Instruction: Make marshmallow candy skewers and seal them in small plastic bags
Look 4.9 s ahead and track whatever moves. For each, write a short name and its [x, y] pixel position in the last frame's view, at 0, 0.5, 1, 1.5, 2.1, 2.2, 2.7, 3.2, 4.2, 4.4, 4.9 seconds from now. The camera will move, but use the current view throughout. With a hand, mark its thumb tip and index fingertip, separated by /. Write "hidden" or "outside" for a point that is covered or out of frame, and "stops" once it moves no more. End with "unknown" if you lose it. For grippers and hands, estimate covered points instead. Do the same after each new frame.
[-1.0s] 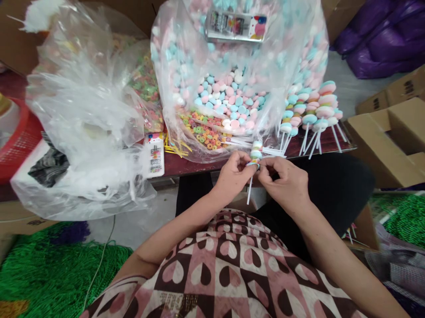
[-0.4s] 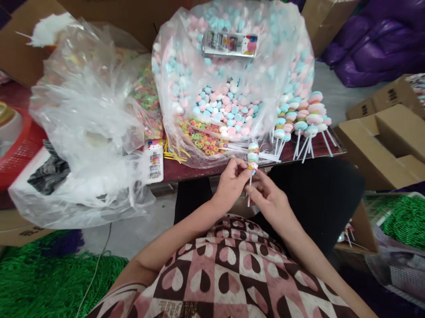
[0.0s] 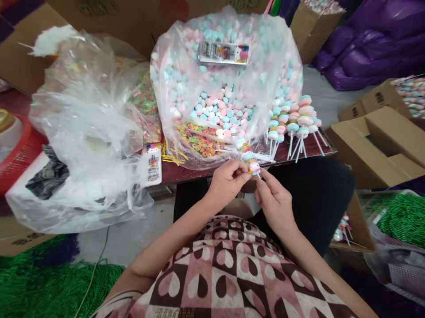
bagged marshmallow skewer: [250, 159] [239, 157] [232, 153] [242, 152] [246, 156] [247, 157] stops
left hand: [249, 173]/[246, 175] [241, 155]/[242, 154] [242, 152]/[244, 153] [252, 162]/[255, 162] [251, 163]/[254, 168] [252, 163]/[254, 168] [254, 169]/[253, 169] [250, 175]/[248, 174] [254, 167]/[252, 172] [251, 166]/[249, 167] [249, 170]/[251, 163]
right hand: [258, 179]/[253, 167] [255, 178]/[251, 165] [248, 181]/[237, 180] [245, 182]/[237, 183] [259, 167]/[253, 166] [258, 167]/[252, 165] [259, 169]/[253, 171] [255, 172]/[253, 175] [255, 167]/[251, 168] [254, 171]/[250, 172] [252, 170]/[247, 169]

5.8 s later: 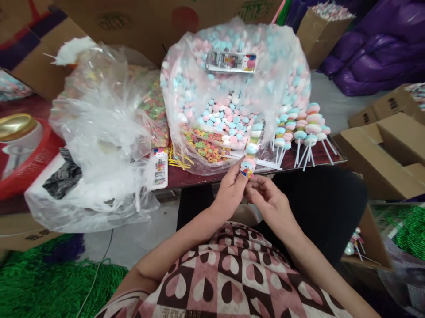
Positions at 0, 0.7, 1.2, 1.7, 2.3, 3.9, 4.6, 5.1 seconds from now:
bagged marshmallow skewer: [250, 159] [238, 158] [242, 154] [245, 159] [224, 151] [225, 188] [194, 195] [196, 204]
left hand: [250, 169]/[253, 168] [240, 176]/[239, 168] [237, 176]/[234, 179] [234, 180]/[239, 166] [241, 167]/[238, 178] [235, 189]/[238, 180] [204, 218]/[217, 177] unknown

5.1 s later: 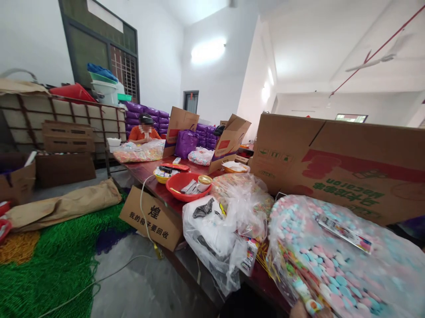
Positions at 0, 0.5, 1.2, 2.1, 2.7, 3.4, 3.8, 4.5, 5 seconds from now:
bagged marshmallow skewer: [331, 311] outside outside outside [360, 317] [320, 285] [262, 232] stops

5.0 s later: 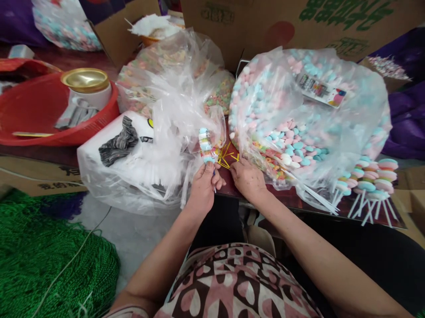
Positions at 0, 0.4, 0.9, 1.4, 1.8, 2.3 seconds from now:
bagged marshmallow skewer: [207, 148] [215, 151] [270, 167] [294, 179] [317, 204] [309, 187]
gold twist tie: hidden [242, 164] [268, 186] [280, 190] [304, 217] [298, 202]
left hand: [213, 159]/[219, 167] [223, 164]/[226, 169] [271, 185]/[265, 195] [297, 187]/[287, 202] [312, 206]/[300, 226] [304, 192]/[295, 209]
right hand: [232, 168]/[232, 170] [246, 164]/[245, 169] [271, 186]/[267, 189] [295, 200]/[289, 200] [310, 214]/[295, 202] [308, 202]/[299, 208]

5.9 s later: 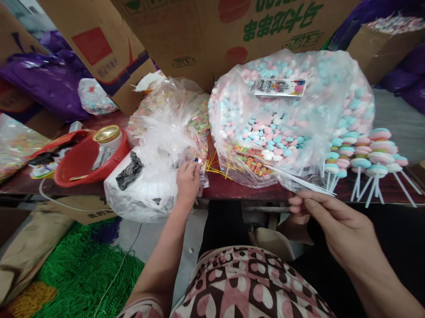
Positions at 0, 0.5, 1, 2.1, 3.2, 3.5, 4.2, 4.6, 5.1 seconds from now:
small printed plastic bag: [199, 172] [285, 198] [286, 202] [283, 177] [281, 194] [283, 196] [284, 206] [283, 210] [271, 177]
pastel marshmallow skewer: hidden hidden hidden [381, 155] [353, 197] [349, 198] [326, 217] [299, 216] [282, 188]
left hand: [200, 165]/[203, 167] [271, 197]/[277, 189] [277, 193]/[272, 203] [265, 178]/[262, 190] [266, 187]/[265, 196] [266, 190]/[268, 196] [273, 197]/[276, 202] [281, 198]/[281, 201] [276, 169]/[277, 160]
right hand: [301, 197]/[296, 192] [289, 188]/[285, 193] [305, 193]/[303, 205] [380, 167]/[379, 170] [423, 223]/[412, 218] [424, 224]/[412, 220] [384, 227]/[374, 224] [345, 232]/[332, 229] [312, 217]/[306, 213]

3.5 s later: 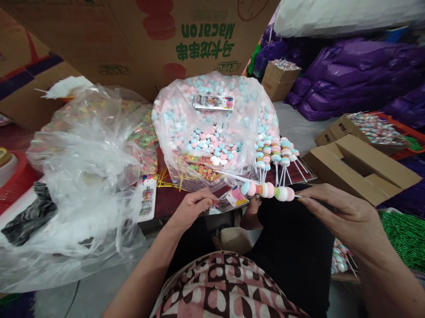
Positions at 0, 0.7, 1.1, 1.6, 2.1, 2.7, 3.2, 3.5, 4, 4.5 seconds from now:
small printed plastic bag: [227, 201] [229, 209] [228, 214] [210, 187] [203, 180] [221, 178] [221, 185] [220, 184] [224, 202] [150, 182]
pastel marshmallow skewer: [268, 191] [259, 210] [241, 215] [223, 194] [212, 188] [223, 181] [221, 185] [221, 187] [224, 204] [150, 183]
left hand: [213, 199]/[217, 203] [219, 204]/[223, 207] [224, 204]/[226, 205] [210, 181]/[215, 170] [216, 181]/[221, 179] [234, 196]/[231, 208] [222, 191]/[231, 192] [231, 191]/[238, 190] [221, 225]/[228, 239] [156, 196]/[165, 201]
right hand: [303, 200]/[298, 198] [289, 207]/[285, 206] [271, 218]/[266, 218] [250, 212]/[246, 210] [237, 218]/[231, 216] [242, 214]/[236, 198] [241, 214]/[233, 198] [233, 216]/[224, 208] [224, 204]/[216, 188] [173, 190]/[170, 185]

